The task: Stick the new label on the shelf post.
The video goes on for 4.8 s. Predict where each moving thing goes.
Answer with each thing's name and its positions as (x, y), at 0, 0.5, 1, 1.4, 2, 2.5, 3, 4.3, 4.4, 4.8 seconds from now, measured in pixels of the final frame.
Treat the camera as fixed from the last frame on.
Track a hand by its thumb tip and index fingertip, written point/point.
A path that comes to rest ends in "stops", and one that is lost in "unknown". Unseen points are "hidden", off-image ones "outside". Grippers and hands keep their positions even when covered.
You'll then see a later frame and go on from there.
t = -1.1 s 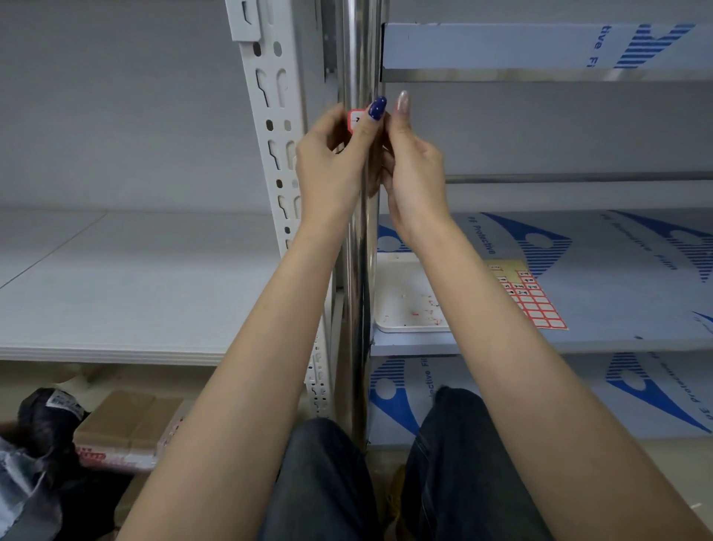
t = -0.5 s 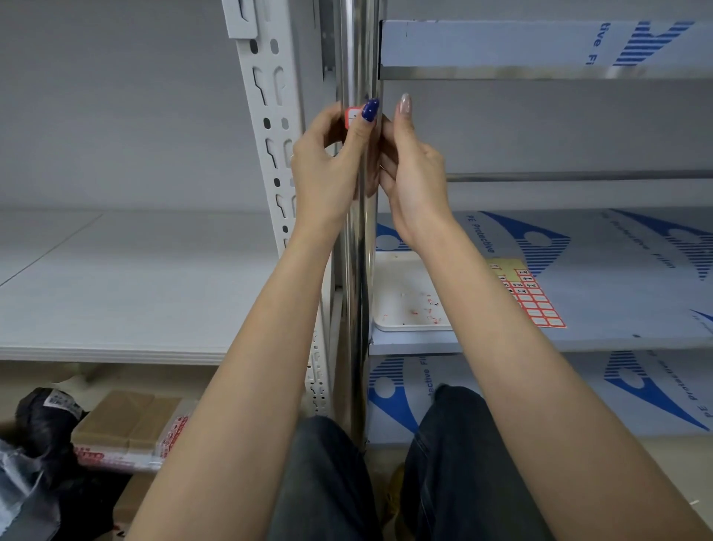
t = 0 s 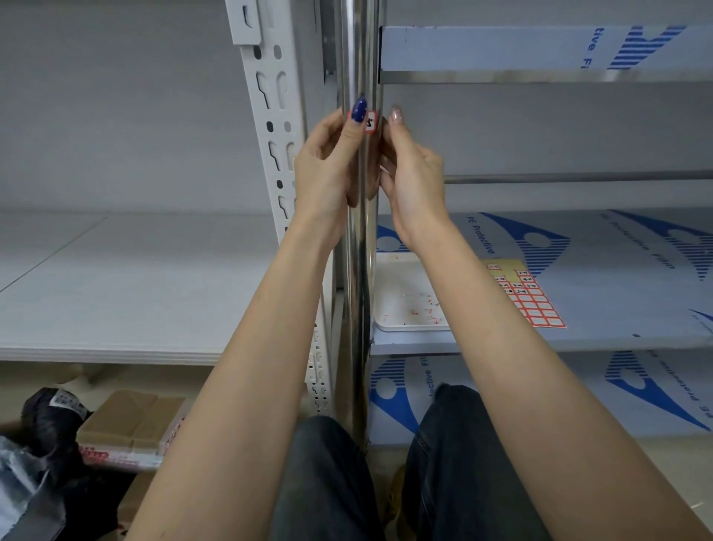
left hand: (362, 117)/(363, 125) (351, 114)/(365, 117) (350, 117)/(373, 121) (347, 117)/(375, 125) (367, 140)/(376, 128) (345, 143)/(364, 123) (349, 141)/(374, 142) (350, 131)/(360, 159) (352, 127)/(362, 159) (351, 135)/(351, 163)
right hand: (385, 116)/(355, 144) (362, 113)/(346, 133) (366, 115)/(347, 126) (370, 117)/(353, 128) (373, 130)/(356, 148) (360, 137)/(351, 148) (367, 134)/(350, 154) (367, 120)/(354, 160) (365, 118)/(353, 159) (357, 122)/(349, 150)

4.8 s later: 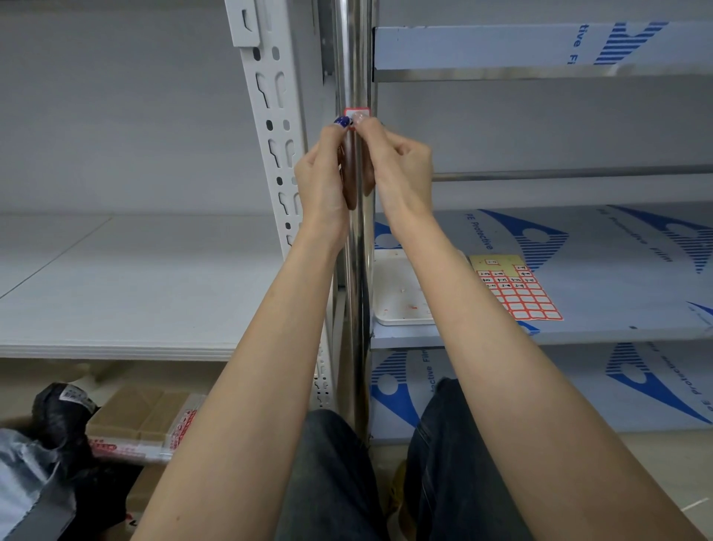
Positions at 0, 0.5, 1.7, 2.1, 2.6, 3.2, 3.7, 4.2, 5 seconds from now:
left hand: (347, 132)/(347, 159) (346, 130)/(349, 159) (349, 141)/(357, 158) (353, 143)/(365, 147) (345, 144)/(364, 158) (349, 123)/(363, 134) (347, 119)/(359, 138) (342, 132)/(361, 135) (361, 242)/(357, 208)
right hand: (352, 120)/(344, 146) (355, 111)/(342, 150) (359, 126)/(349, 159) (357, 133)/(354, 159) (362, 132)/(347, 159) (363, 115)/(352, 156) (360, 113)/(346, 141) (364, 129)/(357, 136) (421, 220)/(415, 208)

